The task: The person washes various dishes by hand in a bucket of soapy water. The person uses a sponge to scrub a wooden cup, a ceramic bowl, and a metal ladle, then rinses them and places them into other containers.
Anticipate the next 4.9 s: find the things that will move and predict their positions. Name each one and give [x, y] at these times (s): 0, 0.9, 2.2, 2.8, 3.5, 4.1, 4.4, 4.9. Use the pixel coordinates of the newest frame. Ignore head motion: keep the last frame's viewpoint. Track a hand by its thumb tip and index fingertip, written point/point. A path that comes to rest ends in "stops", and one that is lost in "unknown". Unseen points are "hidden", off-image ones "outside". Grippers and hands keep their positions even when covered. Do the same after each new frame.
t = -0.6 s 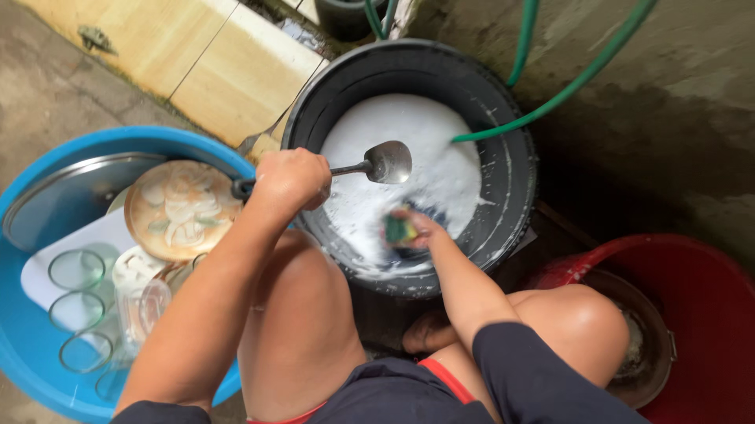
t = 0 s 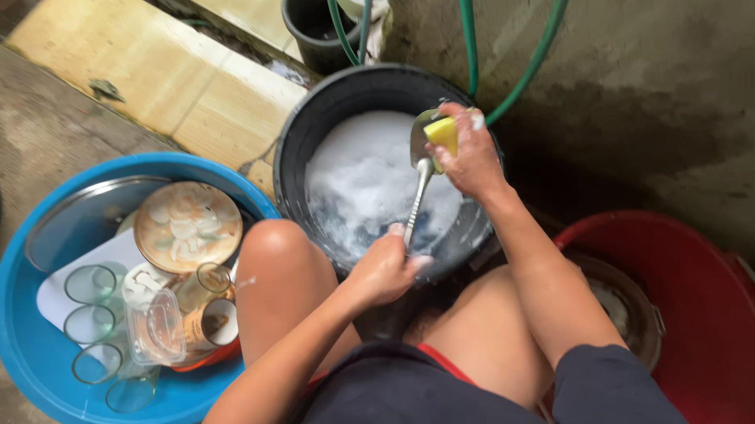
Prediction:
metal ladle with black handle: [416, 206] [419, 274] [408, 260] [422, 268] [408, 222] [420, 230] [420, 228] [422, 222]
yellow and green sponge: [441, 137] [459, 168] [443, 167] [466, 177] [451, 167] [423, 171] [429, 158] [434, 153]
left hand: [420, 249]/[405, 235] [442, 224]/[436, 227] [424, 212]/[419, 215] [434, 216]/[436, 227] [421, 193]/[424, 206] [426, 219]/[430, 226] stops
right hand: [437, 141]/[443, 111] [433, 158]/[446, 160] [428, 157]/[444, 141] [497, 151]/[476, 163] [463, 181]/[470, 129] [405, 170]/[424, 173] [409, 163]/[421, 172] [419, 146]/[431, 160]

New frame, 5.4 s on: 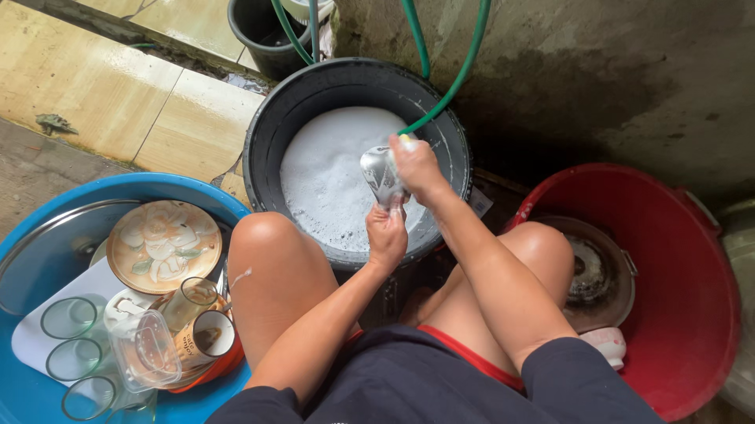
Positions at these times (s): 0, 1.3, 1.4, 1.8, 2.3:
metal ladle with black handle: [386, 198] [361, 198] [361, 191] [340, 185] [379, 205]
yellow and green sponge: [406, 145] [416, 183] [406, 192] [373, 145] [374, 127]
left hand: [399, 201]/[406, 204] [364, 190]/[374, 204] [367, 194]/[375, 203] [348, 180]/[356, 189] [380, 150]/[387, 156]
right hand: [391, 142]/[393, 155] [396, 174]/[407, 178] [390, 185]/[402, 185] [399, 130]/[370, 126] [367, 107]/[359, 102]

